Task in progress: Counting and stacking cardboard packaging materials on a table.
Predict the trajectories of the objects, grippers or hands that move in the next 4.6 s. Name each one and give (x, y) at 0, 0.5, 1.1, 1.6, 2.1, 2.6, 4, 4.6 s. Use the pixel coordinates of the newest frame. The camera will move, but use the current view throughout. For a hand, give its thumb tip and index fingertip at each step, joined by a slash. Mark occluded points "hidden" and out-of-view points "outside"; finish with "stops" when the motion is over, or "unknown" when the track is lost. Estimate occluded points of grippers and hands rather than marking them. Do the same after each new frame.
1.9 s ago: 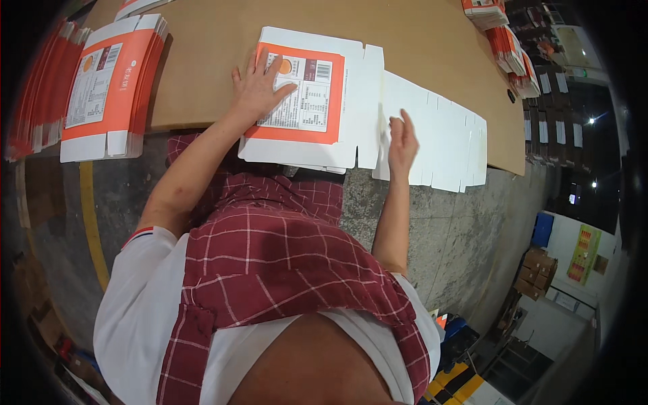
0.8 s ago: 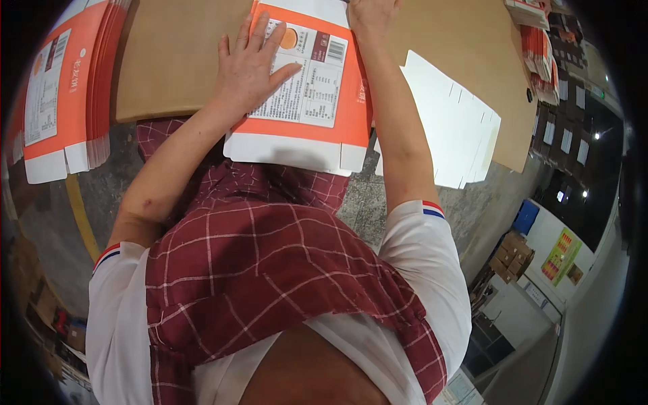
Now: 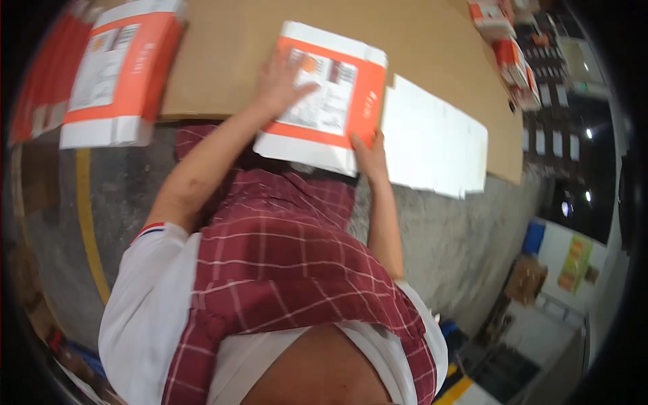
first bundle of folded orange cartons: (324, 99) (254, 36) (111, 65) stops
orange and white carton blank: (435, 140) (435, 140) (435, 140) (437, 145) (382, 99) (338, 102) (324, 107) (325, 104)
orange and white carton blank: hidden hidden hidden hidden (444, 148) (444, 148) (444, 148) (407, 130)
left hand: (313, 86)/(302, 55) (183, 173)/(151, 162) (215, 173)/(206, 153) (256, 158)/(259, 146) (301, 86)/(300, 60) (318, 94)/(316, 65) (312, 96)/(310, 67) (317, 92)/(311, 64)
right hand: (357, 134)/(371, 126) (316, 93)/(310, 72) (128, 89)/(137, 85) (370, 147)/(399, 133) (380, 139)/(379, 119) (369, 163)/(355, 170) (349, 147)/(362, 130) (413, 147)/(428, 124)

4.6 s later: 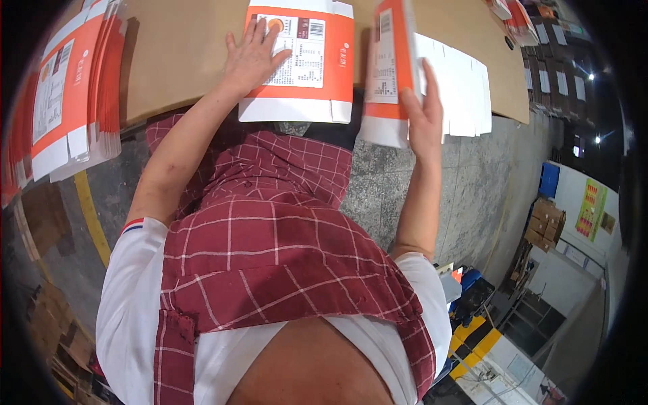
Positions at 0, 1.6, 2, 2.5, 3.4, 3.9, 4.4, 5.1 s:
orange and white carton blank: (395, 73) (301, 61) (301, 61) hidden hidden hidden hidden hidden
orange and white carton blank: (461, 91) (437, 81) (325, 59) (304, 64) (293, 64) hidden hidden hidden
orange and white carton blank: hidden hidden (447, 86) (447, 86) (402, 66) (304, 64) (296, 64) (292, 60)
orange and white carton blank: hidden hidden hidden hidden hidden (448, 87) (448, 87) (402, 67)
left hand: (286, 50)/(273, 23) (279, 42)/(266, 17) (283, 17)/outside (283, 41)/(266, 14) (283, 40)/(265, 14) (280, 38)/(257, 10) (282, 40)/(257, 11) (279, 36)/(262, 12)
right hand: (405, 90)/(418, 63) (399, 93)/(410, 72) (374, 85)/(374, 69) (371, 58)/(368, 48) (444, 97)/(449, 73) (388, 77)/(387, 69) (319, 65)/(337, 44) (447, 93)/(461, 67)

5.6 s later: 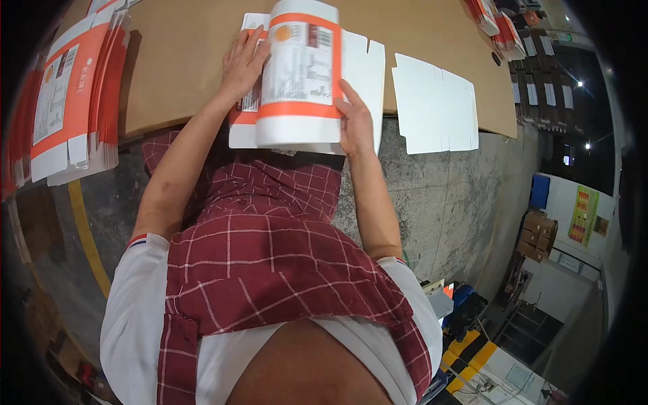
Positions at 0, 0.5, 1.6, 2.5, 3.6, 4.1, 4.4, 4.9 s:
orange and white carton blank: (309, 81) (298, 87) (293, 84) hidden hidden hidden hidden hidden
orange and white carton blank: (435, 106) (435, 106) (429, 100) (300, 87) (279, 85) (279, 85) (279, 85) hidden
orange and white carton blank: hidden hidden hidden (424, 110) (424, 110) (425, 108) (350, 80) (296, 82)
left hand: (270, 46)/(257, 26) (278, 66)/(262, 37) (276, 62)/(259, 35) (270, 55)/(251, 32) (265, 54)/(250, 31) (273, 54)/(257, 30) (272, 50)/(259, 32) (278, 58)/(255, 33)
right hand: (337, 98)/(338, 81) (360, 102)/(359, 94) (400, 116)/(404, 97) (387, 98)/(389, 93) (400, 148)/(392, 149) (393, 118)/(390, 100) (387, 106)/(392, 73) (348, 85)/(344, 90)

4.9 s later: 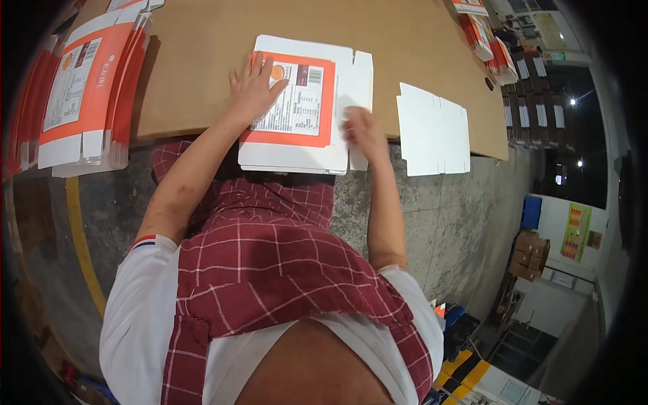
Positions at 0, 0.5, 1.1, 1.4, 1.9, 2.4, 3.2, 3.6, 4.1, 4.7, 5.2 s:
orange and white carton blank: (433, 132) (433, 132) (436, 135) (381, 117) (353, 107) (304, 106) (291, 110) (280, 107) (280, 107) (280, 107) hidden
orange and white carton blank: hidden hidden hidden (444, 136) (444, 136) (444, 136) (444, 136) (441, 141) (393, 144) (346, 108) (300, 105)
right hand: (349, 110)/(345, 114) (324, 91)/(336, 75) (404, 150)/(406, 138) (413, 142)/(421, 116) (373, 138)/(370, 127) (330, 134)/(329, 122) (311, 157)/(327, 134) (398, 152)/(407, 138) (376, 159)/(367, 146) (370, 143)/(370, 137) (335, 140)/(341, 132)

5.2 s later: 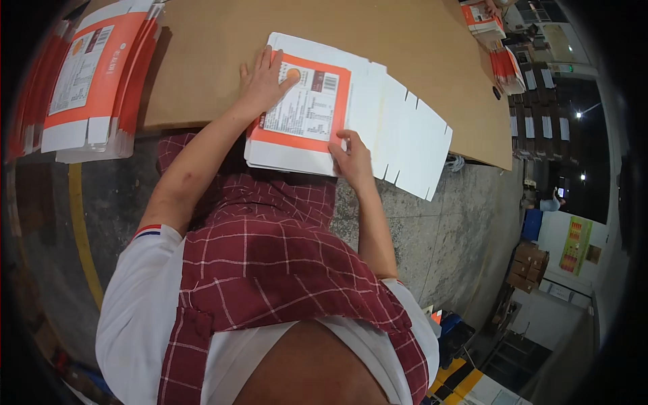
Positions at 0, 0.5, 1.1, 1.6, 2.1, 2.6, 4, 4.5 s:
orange and white carton blank: (417, 142) (417, 142) (417, 142) (431, 130) (433, 126) (325, 95) (339, 97) (317, 99)
right hand: (341, 142)/(347, 135) (367, 91)/(365, 83) (359, 183)/(352, 182) (420, 155)/(427, 159) (391, 135)/(392, 123) (352, 137)/(351, 128) (357, 133)/(353, 120) (332, 142)/(331, 130)

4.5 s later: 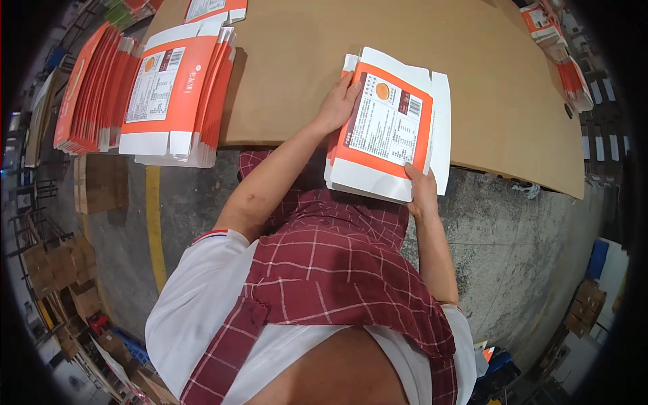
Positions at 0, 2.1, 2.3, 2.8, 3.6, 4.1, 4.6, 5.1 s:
second bundle of folded orange cartons: hidden (388, 134) (388, 117) (404, 80) (375, 101) (375, 96) (201, 71) (183, 85)
left hand: (357, 82)/(349, 72) (375, 111)/(362, 74) (345, 83)/(341, 69) (350, 101)/(348, 64) (348, 91)/(339, 73) (361, 85)/(352, 69) (140, 39)/(141, 25) (148, 96)/(145, 85)
right hand: (407, 164)/(407, 151) (417, 157)/(421, 141) (414, 163)/(431, 140) (410, 122)/(416, 106) (389, 78)/(403, 60) (443, 70)/(460, 67) (247, 33)/(243, 27) (201, 64)/(212, 65)

